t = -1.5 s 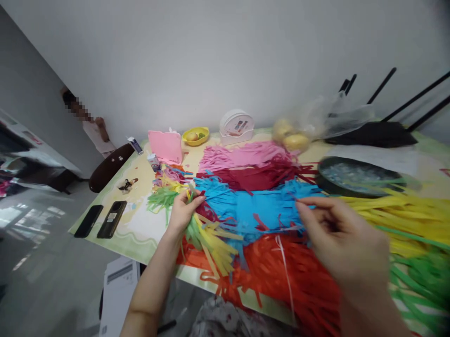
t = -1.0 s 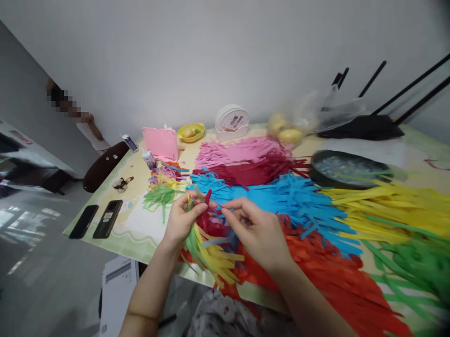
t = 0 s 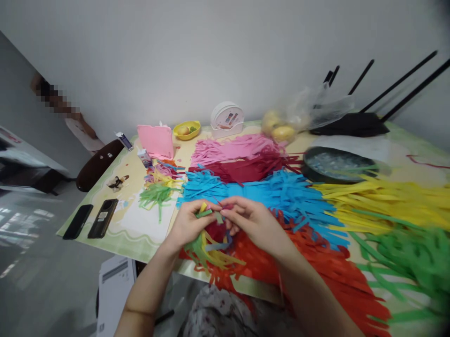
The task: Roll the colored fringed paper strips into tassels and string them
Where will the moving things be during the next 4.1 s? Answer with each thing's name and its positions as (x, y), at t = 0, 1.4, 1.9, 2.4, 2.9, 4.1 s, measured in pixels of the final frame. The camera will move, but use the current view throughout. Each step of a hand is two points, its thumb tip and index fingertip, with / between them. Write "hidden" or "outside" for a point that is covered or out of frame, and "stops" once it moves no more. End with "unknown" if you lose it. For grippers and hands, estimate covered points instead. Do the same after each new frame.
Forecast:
bunch of colored paper tassels: (213, 245) (218, 236) (218, 244) (224, 245) stops
thin red threading needle: (219, 206) (232, 199) (229, 202) (232, 206) hidden hidden
left hand: (218, 216)/(222, 213) (217, 201)/(214, 197) (221, 204)/(218, 200) (232, 218)/(236, 215) (227, 215)/(228, 224) (230, 220)/(233, 216)
right hand: (221, 210)/(217, 205) (234, 204)/(229, 204) (231, 207)/(226, 209) (232, 206)/(234, 209) (229, 210)/(223, 207) (226, 210)/(226, 209)

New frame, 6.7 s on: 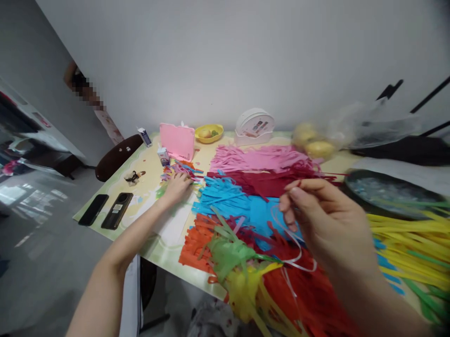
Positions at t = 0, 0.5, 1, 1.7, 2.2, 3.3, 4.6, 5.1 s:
bunch of colored paper tassels: (177, 175) (178, 172) (180, 171) (194, 175) (243, 235) (252, 249) (245, 245) (247, 252)
white ribbon string: (294, 251) (262, 221) (263, 223) (293, 251) (316, 287) (322, 306) hidden hidden
thin red threading needle: (290, 191) (248, 188) (252, 191) (267, 194) (264, 190) (267, 204) (259, 213) (259, 213)
left hand: (192, 186)/(193, 184) (192, 182)/(197, 175) (194, 175)/(197, 171) (196, 159)/(199, 157) (257, 205)/(246, 193) (262, 215)/(259, 211) (245, 211)/(236, 202) (248, 213)/(240, 204)
right hand: (288, 190)/(289, 192) (246, 190)/(247, 195) (248, 193)/(249, 199) (265, 197)/(264, 200) (264, 192)/(259, 191) (265, 206)/(261, 201) (263, 218)/(258, 221) (264, 218)/(261, 222)

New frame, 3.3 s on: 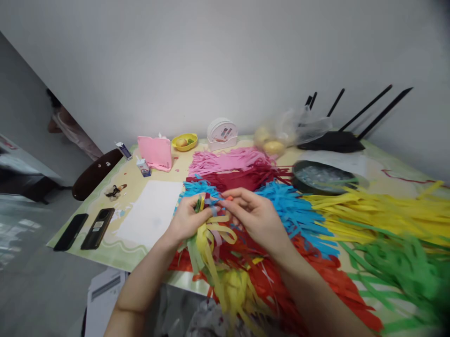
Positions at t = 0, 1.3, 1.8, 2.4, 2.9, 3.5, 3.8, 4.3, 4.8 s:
bunch of colored paper tassels: (210, 236) (207, 235) (209, 240) (210, 245) (210, 244) (214, 237) (220, 246) (200, 234) (198, 234)
white ribbon string: (264, 271) hidden hidden hidden hidden hidden hidden (264, 209) hidden
thin red threading needle: (224, 199) (219, 208) (219, 208) (220, 210) (222, 210) (222, 210) (223, 208) (337, 171) (224, 204)
left hand: (221, 209)/(221, 207) (209, 207)/(204, 202) (211, 209)/(207, 203) (216, 211)/(206, 203) (217, 212)/(207, 202) (218, 211)/(210, 206) (222, 218)/(222, 219) (203, 205)/(205, 201) (199, 204)/(194, 203)
right hand: (221, 201)/(220, 198) (221, 211)/(220, 214) (222, 211)/(223, 215) (224, 213)/(226, 221) (225, 213)/(226, 220) (224, 213)/(229, 221) (223, 211)/(221, 207) (333, 167)/(342, 173) (226, 209)/(225, 209)

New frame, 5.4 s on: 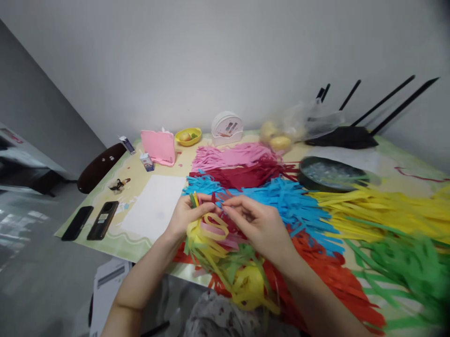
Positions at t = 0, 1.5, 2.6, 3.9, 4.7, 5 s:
bunch of colored paper tassels: (209, 232) (193, 217) (215, 230) (217, 237) (210, 235) (207, 234)
thin red threading needle: (222, 204) (346, 157) (224, 203) (229, 199) (219, 199) (215, 204)
left hand: (219, 205)/(213, 204) (192, 185)/(197, 183) (214, 200)/(214, 195) (219, 211)/(220, 213) (210, 206)/(209, 202) (206, 204)/(206, 197)
right hand: (224, 208)/(222, 211) (322, 161)/(335, 165) (222, 205)/(228, 211) (233, 198)/(236, 201) (220, 199)/(219, 196) (215, 207)/(218, 210)

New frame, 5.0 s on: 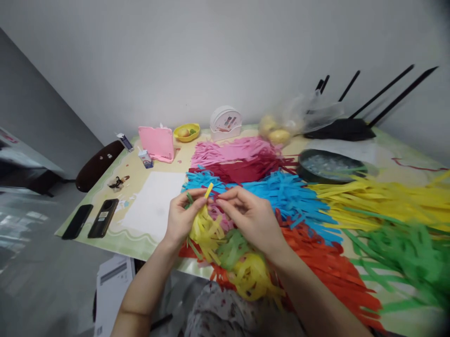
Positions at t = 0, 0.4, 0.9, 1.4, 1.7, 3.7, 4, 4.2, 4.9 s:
bunch of colored paper tassels: (250, 271) (250, 271) (250, 271) (250, 271) (250, 271) (250, 271) (250, 271) (250, 271) (241, 267)
bunch of colored paper tassels: (210, 227) (209, 225) (212, 228) (213, 221) (213, 222) (197, 240) (195, 234) (189, 227) (192, 223)
white ribbon string: hidden hidden hidden (269, 192) hidden (330, 183) (399, 190) (269, 182) (230, 205)
thin red threading needle: (216, 198) (215, 199) (212, 191) (302, 153) (210, 189) hidden hidden hidden hidden
left hand: (207, 198)/(207, 192) (207, 198)/(207, 192) (213, 206)/(211, 205) (195, 189)/(198, 193) (209, 201)/(209, 210) (208, 215)/(212, 212) (260, 217)/(257, 218) (195, 173)/(199, 183) (192, 175)/(199, 182)
right hand: (217, 201)/(219, 204) (215, 203)/(217, 206) (214, 200)/(215, 198) (290, 156)/(301, 159) (215, 191)/(215, 191) unknown

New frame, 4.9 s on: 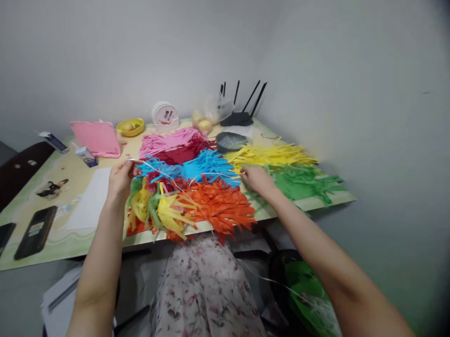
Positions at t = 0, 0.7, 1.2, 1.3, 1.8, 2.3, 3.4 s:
bunch of colored paper tassels: (174, 212) (165, 200) (170, 189) (173, 192) (187, 219) (184, 203) hidden
bunch of colored paper tassels: (141, 200) (135, 196) (140, 191) (133, 194) (140, 203) (154, 200) hidden
white ribbon string: (169, 178) (181, 166) (191, 149) (189, 146) (215, 181) (202, 159) (243, 195)
left hand: (133, 159)/(141, 164) (112, 152)/(124, 159) (125, 131)/(132, 149) (134, 124)/(141, 143) (177, 121)/(181, 148) (180, 176)/(186, 174) unknown
right hand: (240, 174)/(237, 174) (184, 166)/(189, 171) unknown

